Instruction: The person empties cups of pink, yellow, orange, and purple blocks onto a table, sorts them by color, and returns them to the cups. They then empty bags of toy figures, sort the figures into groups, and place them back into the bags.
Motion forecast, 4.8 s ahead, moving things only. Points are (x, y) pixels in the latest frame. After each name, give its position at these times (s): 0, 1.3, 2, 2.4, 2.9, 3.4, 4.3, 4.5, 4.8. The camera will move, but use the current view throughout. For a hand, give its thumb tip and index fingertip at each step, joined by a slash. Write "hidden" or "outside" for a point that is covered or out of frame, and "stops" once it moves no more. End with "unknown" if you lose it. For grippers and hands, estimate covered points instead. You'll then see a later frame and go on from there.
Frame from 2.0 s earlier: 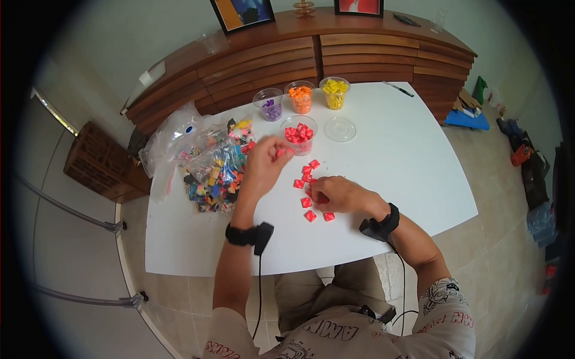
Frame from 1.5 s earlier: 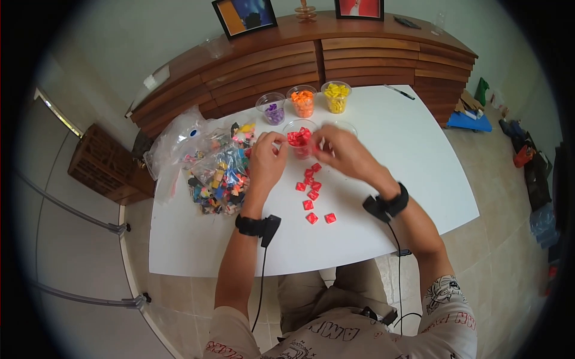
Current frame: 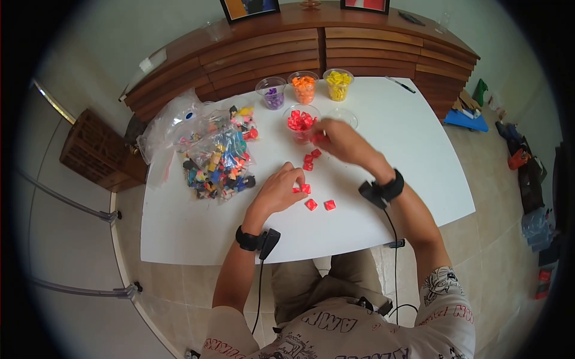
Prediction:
pink square block: (330, 205) (330, 205) (329, 204) (313, 103) hidden hidden hidden hidden hidden
pair of pink square blocks: (308, 162) (308, 162) (308, 163) (310, 164) (312, 170) (312, 170) (295, 116) hidden hidden
small bunch of pink blocks: (303, 189) (297, 114) hidden hidden hidden hidden hidden hidden hidden
left hand: (304, 195)/(299, 184) (294, 117)/(290, 108) (306, 169)/(303, 155) (304, 168)/(307, 158) (307, 174)/(310, 164) (309, 173)/(309, 164) (299, 118)/(295, 109) (290, 123)/(288, 113) (301, 177)/(296, 162)
right hand: (317, 143)/(315, 139) (313, 112)/(311, 105) (332, 212)/(331, 201) (313, 114)/(316, 108) (310, 126)/(305, 121) (304, 117)/(306, 113) (317, 132)/(314, 126) (311, 118)/(308, 113) (327, 129)/(324, 123)

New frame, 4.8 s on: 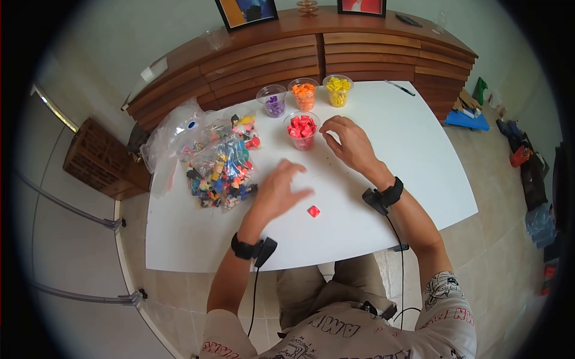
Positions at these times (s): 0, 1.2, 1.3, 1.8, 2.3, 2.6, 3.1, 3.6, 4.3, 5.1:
clear round plastic lid: (343, 127) (343, 127) (343, 127) (343, 127) (343, 132) (349, 128) (346, 106) (351, 133) stops
left hand: (303, 184)/(297, 170) (294, 132)/(291, 121) (294, 131)/(291, 119) (291, 127)/(287, 114) (302, 121)/(286, 114) (298, 122)/(289, 119) (283, 124)/(281, 122) (294, 129)/(288, 119) (292, 119)/(287, 113) (283, 126)/(282, 124)
right hand: (327, 136)/(324, 131) (319, 125)/(314, 120) (316, 128)/(309, 121) (348, 119)/(347, 110) (360, 129)/(361, 124) (365, 120)/(365, 118) (338, 105)/(339, 100) (348, 143)/(345, 135) (314, 144)/(305, 120) (356, 138)/(362, 120)

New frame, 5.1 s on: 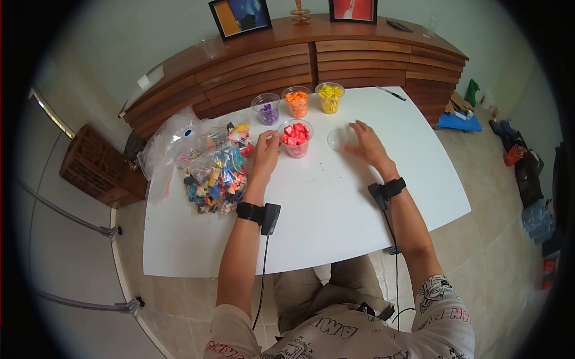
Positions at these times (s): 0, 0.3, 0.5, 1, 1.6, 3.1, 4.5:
clear round plastic lid: (342, 140) (338, 138) (338, 128) (289, 133) (292, 132) (297, 131) (297, 131)
left hand: (277, 133)/(276, 132) (285, 144)/(276, 137) (304, 152)/(283, 132) (303, 148)/(286, 133) (291, 149)/(284, 125) (290, 149)/(287, 128) (287, 168)/(261, 144)
right hand: (348, 144)/(354, 126) (342, 144)/(347, 134) (353, 132)/(354, 123) (296, 142)/(293, 128) (299, 154)/(289, 132) (310, 165)/(300, 136) (292, 151)/(302, 128)

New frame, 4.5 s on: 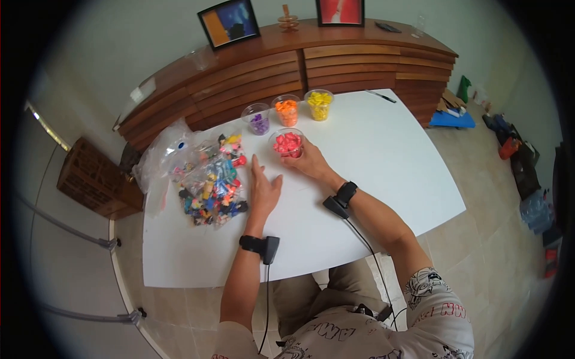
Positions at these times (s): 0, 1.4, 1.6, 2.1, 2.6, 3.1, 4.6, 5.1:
clear plastic cup for pink blocks: (287, 145) (395, 107) stops
clear round plastic lid: (287, 141) (396, 101) stops
clear plastic cup for yellow blocks: (319, 104) (319, 104) (319, 104) (304, 179) (302, 189) (301, 189) (300, 138) (278, 130)
clear round plastic lid: (319, 97) (319, 97) (319, 98) (305, 175) (305, 155) (321, 146) stops
pile of yellow square blocks: (319, 104) (319, 104) (319, 103) (304, 178) (302, 189) (300, 188) (307, 185) (306, 189)
left hand: (279, 177)/(253, 154) (285, 183)/(266, 159) (285, 183)/(265, 159) (309, 194)/(295, 165) (307, 207)/(301, 179) (298, 205)/(278, 175) (302, 192)/(281, 163) (302, 178)/(294, 163)
right hand: (282, 161)/(292, 137) (352, 135)/(368, 111) (314, 115)/(330, 102) (315, 192)/(323, 160) (315, 151)/(314, 145) (328, 170)/(325, 148) (314, 154)/(301, 123) (282, 154)/(290, 130)

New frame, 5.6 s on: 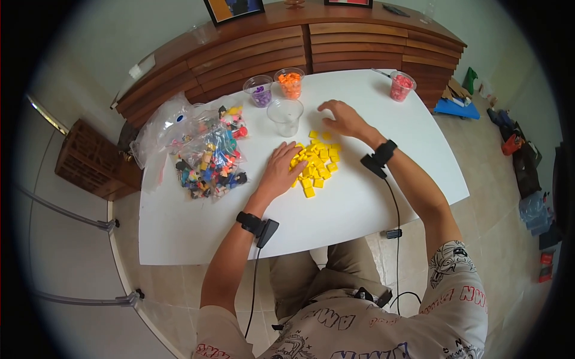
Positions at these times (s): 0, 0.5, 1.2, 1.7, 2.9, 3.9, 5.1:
pile of yellow square blocks: (314, 164) (308, 169) (301, 168) (301, 168) (301, 168) (301, 168) (303, 156)
left hand: (303, 162)/(299, 149) (298, 162)/(297, 155) (283, 105)/(280, 99) (291, 179)/(285, 152) (282, 103)/(279, 97) (281, 154)/(273, 137) (298, 189)/(292, 158)
right hand: (323, 123)/(318, 108) (319, 173)/(311, 151) (317, 170)/(311, 160) (313, 130)/(314, 124) (320, 176)/(316, 161) (299, 100)/(296, 92) (333, 172)/(324, 148)

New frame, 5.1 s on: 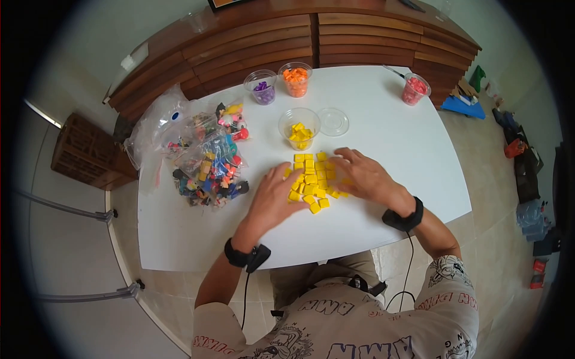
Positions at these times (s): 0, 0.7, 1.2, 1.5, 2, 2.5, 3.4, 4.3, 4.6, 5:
clear round plastic lid: (332, 122) (332, 122) (332, 122) (332, 122) (332, 122) (332, 122) (332, 122) hidden hidden (347, 126)
left hand: (302, 203)/(298, 170) (302, 182)/(301, 175) (284, 136)/(280, 125) (292, 198)/(292, 173) (288, 185)/(291, 173) (293, 138)/(291, 122) (290, 200)/(286, 182) (296, 135)/(294, 121) (282, 155)/(278, 143) (293, 180)/(294, 161)
right hand: (339, 186)/(332, 160) (341, 176)/(340, 172) (314, 123)/(310, 111) (334, 168)/(329, 151) (326, 180)/(323, 167) (332, 158)/(331, 148) (310, 185)/(304, 165) (310, 125)/(305, 115) (336, 123)/(334, 114) (357, 156)/(355, 136)

